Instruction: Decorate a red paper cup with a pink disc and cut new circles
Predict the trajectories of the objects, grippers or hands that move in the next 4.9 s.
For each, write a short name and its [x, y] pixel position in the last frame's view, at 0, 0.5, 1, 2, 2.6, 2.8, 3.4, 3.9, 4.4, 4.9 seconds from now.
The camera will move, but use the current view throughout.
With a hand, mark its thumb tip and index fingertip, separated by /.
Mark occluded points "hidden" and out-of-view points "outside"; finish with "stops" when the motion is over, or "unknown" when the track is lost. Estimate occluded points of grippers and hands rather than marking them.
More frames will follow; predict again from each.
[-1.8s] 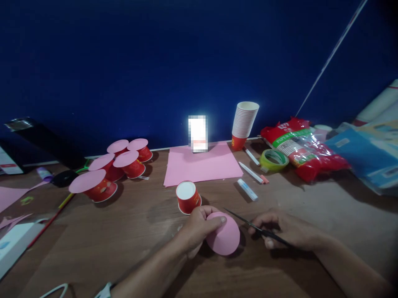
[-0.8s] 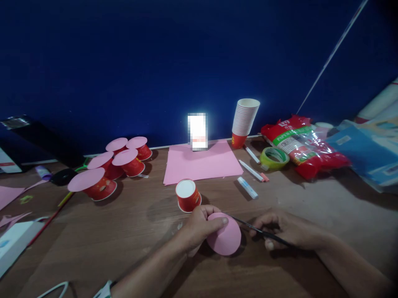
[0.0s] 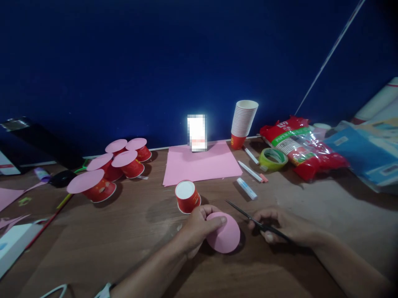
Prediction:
pink paper disc: [223, 233] [227, 224] [225, 221] [228, 222] [228, 223] [228, 223] [226, 221] [227, 221] [229, 223] [226, 224]
black-handled scissors: [259, 224] [258, 224] [257, 223] [258, 223] [258, 224] [257, 223] [256, 212] [253, 203] [248, 200] [246, 200]
left hand: [229, 218]/[224, 220] [224, 211]/[219, 206] [222, 210]/[217, 202] [223, 211]/[217, 202] [224, 211]/[219, 203] [225, 211]/[219, 203] [223, 210]/[217, 202] [226, 213]/[220, 203] [228, 215]/[223, 211] [226, 213]/[222, 218]
right hand: [262, 239]/[250, 230] [261, 240]/[250, 231] [262, 237]/[249, 229] [260, 237]/[249, 229] [259, 237]/[249, 230] [258, 236]/[249, 228] [256, 224]/[249, 212] [250, 212]/[261, 208] [256, 210]/[249, 200] [247, 208]/[240, 198]

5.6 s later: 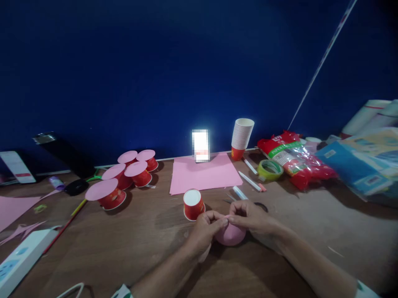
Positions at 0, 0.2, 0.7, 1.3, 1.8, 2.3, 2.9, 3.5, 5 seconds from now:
pink paper disc: [231, 230] [230, 231] [230, 229] [233, 215] [224, 220] stops
white and blue glue stick: [241, 195] [241, 195] [241, 195] [241, 195] [241, 195] [241, 195] [248, 193] [251, 191] [251, 187]
left hand: [230, 219]/[226, 222] [229, 218]/[224, 223] [229, 218]/[227, 223] [227, 214]/[221, 209] [239, 237]/[243, 246] [257, 271]/[255, 272] [250, 264]/[245, 248] [255, 268]/[251, 262] unknown
right hand: [227, 220]/[234, 221] [228, 220]/[232, 221] [228, 215]/[231, 218] [232, 203]/[230, 194] [229, 212]/[225, 196] [238, 208]/[235, 206] [247, 198]/[244, 198] [254, 194]/[249, 187] [253, 189]/[250, 183]

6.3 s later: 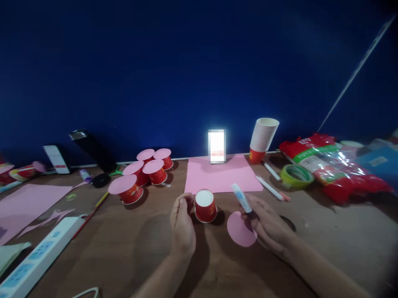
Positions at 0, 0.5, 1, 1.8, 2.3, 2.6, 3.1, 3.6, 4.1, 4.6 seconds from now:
white and blue glue stick: [242, 199] [241, 202] [247, 198] [247, 198] [250, 195] [233, 225] [226, 221] stops
red paper cup: [205, 206] [210, 205] [220, 205] [218, 204] stops
left hand: [186, 196]/[190, 196] [219, 211]/[207, 192] [228, 210]/[217, 190] [224, 209]/[213, 192] [232, 228]/[217, 200] [238, 233]/[236, 212] [230, 222]/[231, 217] [230, 218]/[232, 217] stops
right hand: [246, 197]/[243, 200] [248, 197]/[240, 199] [251, 196]/[248, 196] [250, 198]/[245, 194] [252, 206]/[249, 199] [244, 235]/[237, 225] [236, 229]/[235, 225] [235, 228]/[235, 228] [236, 227]/[236, 229] [235, 228]/[232, 228]

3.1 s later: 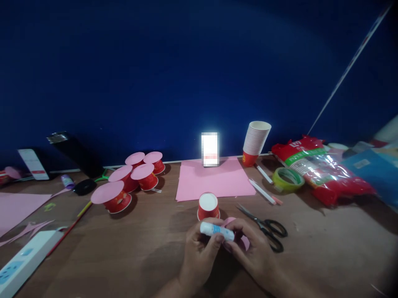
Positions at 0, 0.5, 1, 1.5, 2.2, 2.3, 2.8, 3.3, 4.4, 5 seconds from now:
left hand: [221, 232]/[222, 226] [221, 228]/[224, 226] [222, 229]/[224, 228] [223, 229]/[225, 228] [223, 229]/[227, 230] [223, 229]/[227, 230] [223, 230]/[225, 233] [228, 237]/[228, 235] [230, 240]/[231, 239] [231, 242]/[231, 238]
right hand: [227, 239]/[227, 235] [226, 238]/[227, 238] [227, 237]/[228, 239] [227, 238]/[223, 237] [227, 238]/[223, 239] [226, 238]/[224, 241] [225, 244]/[222, 241] [226, 248]/[221, 222] [227, 246]/[220, 222] [225, 249]/[218, 223]

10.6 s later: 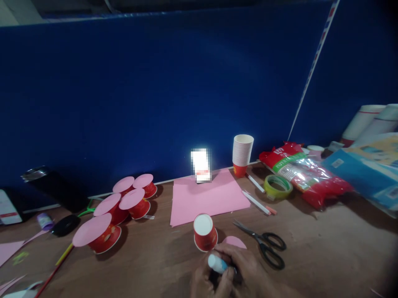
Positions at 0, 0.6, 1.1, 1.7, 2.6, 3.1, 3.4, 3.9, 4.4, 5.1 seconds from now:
white and blue glue stick: [219, 264] [219, 264] [219, 263] [222, 261] [233, 234] [242, 225] [240, 227] [241, 227] [241, 225] [246, 231]
red paper cup: [205, 232] [205, 232] [205, 232] [205, 232] [203, 230] [206, 236] [206, 236] [206, 245] [208, 242] [210, 238]
left hand: [231, 266]/[229, 265] [230, 266]/[230, 266] [230, 268]/[229, 266] [233, 276]/[227, 250] [209, 236]/[193, 215] [212, 242]/[200, 221] stops
right hand: [224, 277]/[214, 252] [224, 276]/[214, 250] [223, 276]/[214, 250] [226, 269]/[219, 243] [234, 243]/[230, 228] [240, 228]/[239, 219] [238, 229]/[239, 223] [242, 222]/[240, 223] [242, 222]/[240, 221] [246, 231]/[243, 225]

